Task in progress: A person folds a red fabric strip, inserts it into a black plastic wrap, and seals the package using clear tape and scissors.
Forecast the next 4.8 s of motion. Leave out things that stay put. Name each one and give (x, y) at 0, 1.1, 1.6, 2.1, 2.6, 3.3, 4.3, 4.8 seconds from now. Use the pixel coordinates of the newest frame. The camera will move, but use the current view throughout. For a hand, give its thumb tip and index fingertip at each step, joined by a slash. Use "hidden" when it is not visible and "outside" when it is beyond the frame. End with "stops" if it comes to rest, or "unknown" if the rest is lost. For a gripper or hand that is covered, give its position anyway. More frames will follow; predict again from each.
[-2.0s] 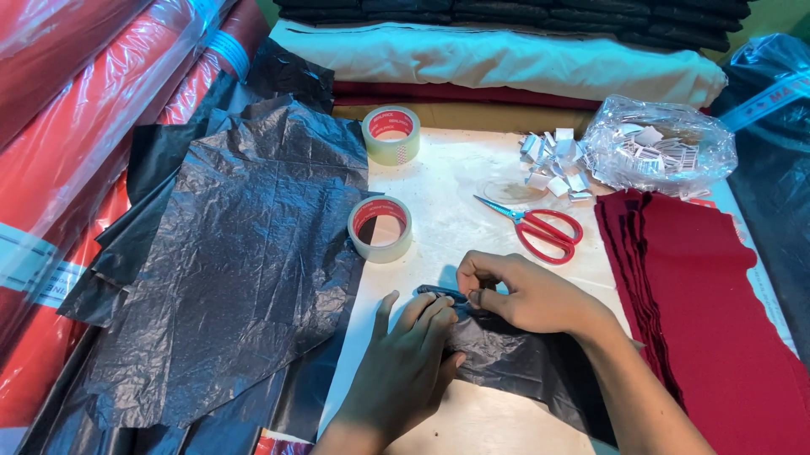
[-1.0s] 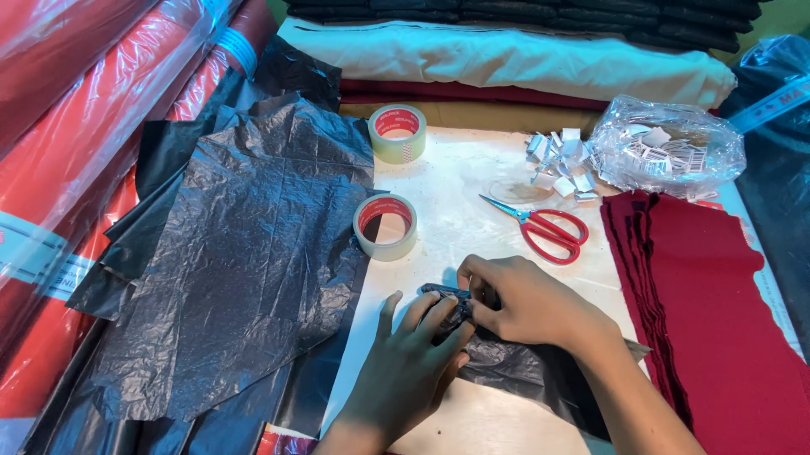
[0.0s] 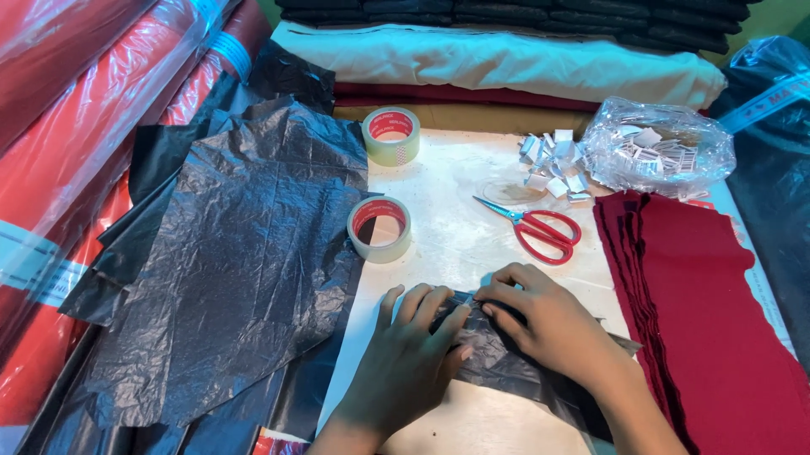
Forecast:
black plastic-wrapped package: (501, 351) (509, 353) (507, 288) (464, 286) (475, 343) (468, 348) (464, 352) (461, 353)
left hand: (465, 349)/(466, 310) (496, 320)/(490, 301) (477, 275)/(479, 284) (455, 316)/(436, 272) (475, 328)/(479, 305) (475, 312)/(478, 312) (468, 317)/(471, 312) (467, 315)/(474, 313)
right hand: (488, 310)/(475, 298) (552, 328)/(552, 309) (627, 310)/(657, 279) (534, 323)/(533, 305) (522, 325)/(506, 323) (527, 326)/(519, 298) (549, 318)/(543, 314) (559, 332)/(546, 316)

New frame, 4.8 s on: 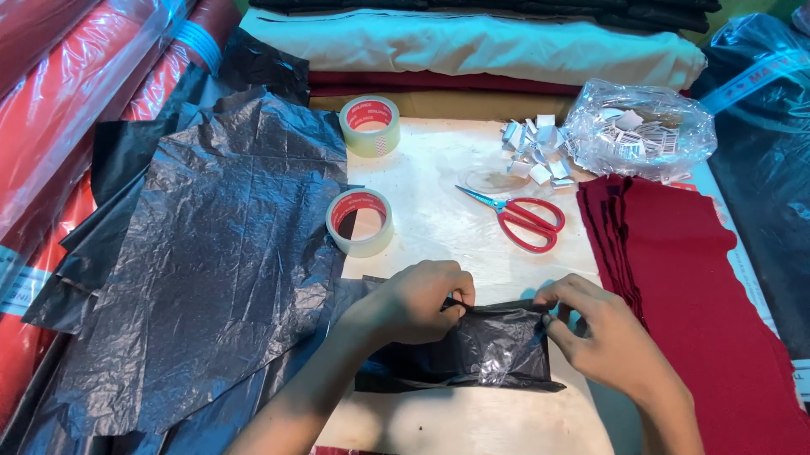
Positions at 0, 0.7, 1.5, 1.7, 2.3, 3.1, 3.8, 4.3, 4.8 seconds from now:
left hand: (458, 309)/(465, 306) (456, 312)/(458, 303) (430, 307)/(435, 302) (427, 311)/(433, 307) (423, 312)/(440, 310) (498, 396)/(490, 314) (486, 401)/(485, 334) (489, 399)/(484, 330) (399, 259)/(389, 231)
right hand: (551, 322)/(538, 307) (536, 311)/(532, 314) (543, 321)/(536, 315) (541, 321)/(537, 315) (564, 340)/(540, 325) (560, 349)/(540, 326) (565, 345)/(552, 337) (525, 373)/(506, 319) (521, 366)/(501, 319)

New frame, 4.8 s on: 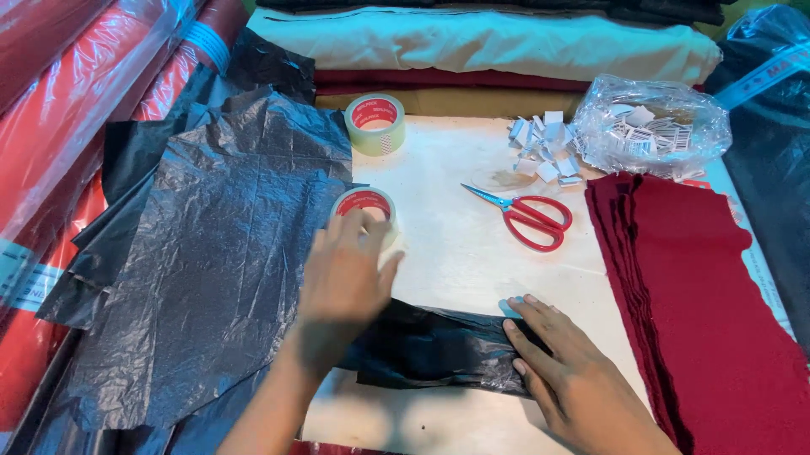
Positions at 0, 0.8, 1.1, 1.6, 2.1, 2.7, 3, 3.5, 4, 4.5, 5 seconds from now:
clear tape roll with red core: (363, 217) (496, 214) (483, 219) (473, 240) (468, 247) (476, 260) (475, 261) (471, 282) (444, 271) (423, 269) (410, 258)
red-handled scissors: (519, 212) (519, 212) (519, 212) (519, 212) (519, 212) (519, 212) (519, 212) (519, 212) (519, 212) (530, 226) (523, 237)
left hand: (399, 257)/(389, 229) (483, 256)/(481, 248) (472, 260)/(471, 248) (488, 257)/(491, 204) (486, 251)/(484, 198) (485, 271)/(481, 222) (497, 284)/(490, 218) (498, 283)/(504, 226) (466, 280)/(475, 222) (451, 275)/(460, 218) (428, 256)/(442, 212)
right hand: (521, 365)/(502, 318) (527, 219)/(520, 190) (518, 221)/(509, 212) (501, 224)/(492, 222) (503, 217)/(501, 216) (517, 212)/(520, 219) (518, 218)/(514, 217) (514, 234)/(506, 233) (525, 216)/(526, 205) (520, 254)/(544, 231) (513, 260)/(510, 216)

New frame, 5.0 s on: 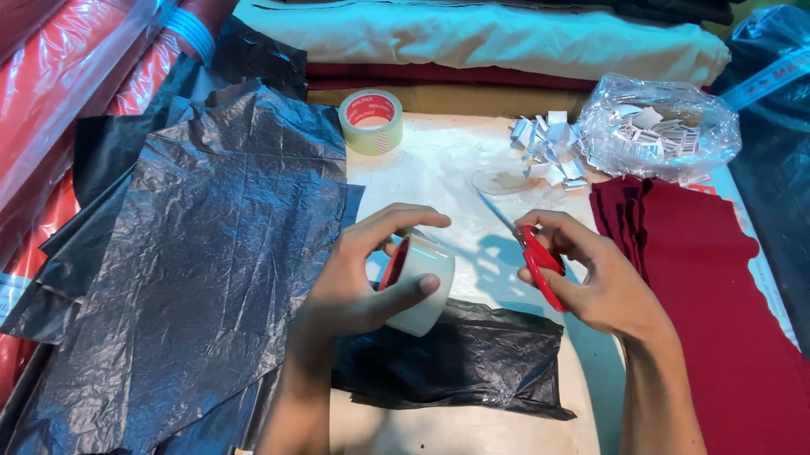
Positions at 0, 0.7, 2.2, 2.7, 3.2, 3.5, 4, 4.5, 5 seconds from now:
black plastic-wrapped package: (440, 358) (440, 358) (440, 358) (449, 372) (454, 378) (451, 379) stops
clear tape roll with red core: (416, 283) (427, 305) (373, 207) (368, 221) stops
red-handled scissors: (530, 249) (519, 293) (529, 241) (533, 248) stops
left hand: (436, 280)/(448, 226) (453, 309)/(468, 252) (408, 247)/(417, 210) (477, 331)/(479, 303) (472, 323)/(471, 329) (477, 331)/(467, 333) (467, 348)/(478, 345) (483, 372)/(505, 349) (493, 392)/(503, 356)
right hand: (519, 273)/(517, 226) (510, 325)/(491, 279) (535, 259)/(533, 229) (512, 324)/(512, 324) (511, 334)/(501, 319) (511, 336)/(505, 328) (529, 366)/(510, 339) (539, 351)/(525, 325) (541, 338)/(531, 319)

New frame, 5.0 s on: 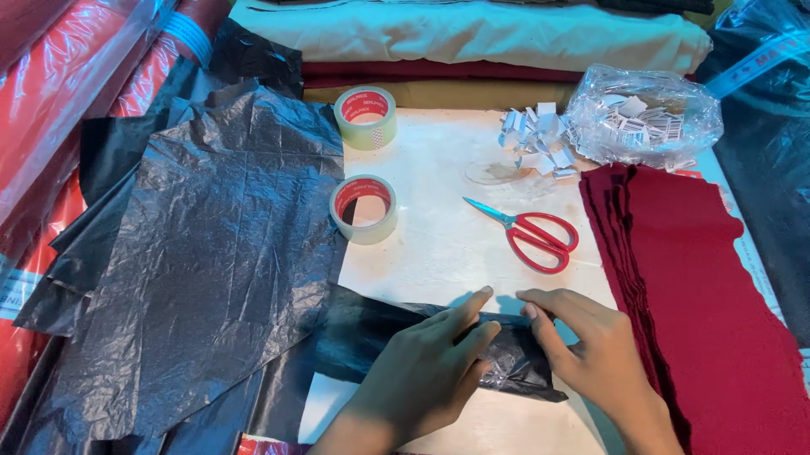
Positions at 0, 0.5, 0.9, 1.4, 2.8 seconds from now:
left hand: (486, 365)/(494, 331) (486, 378)/(496, 344) (482, 389)/(492, 350) (483, 385)/(484, 348) (485, 389)/(491, 352)
right hand: (530, 314)/(521, 298) (513, 302)/(505, 301) (519, 317)/(513, 322) (506, 314)/(517, 317) (517, 320)/(485, 310)

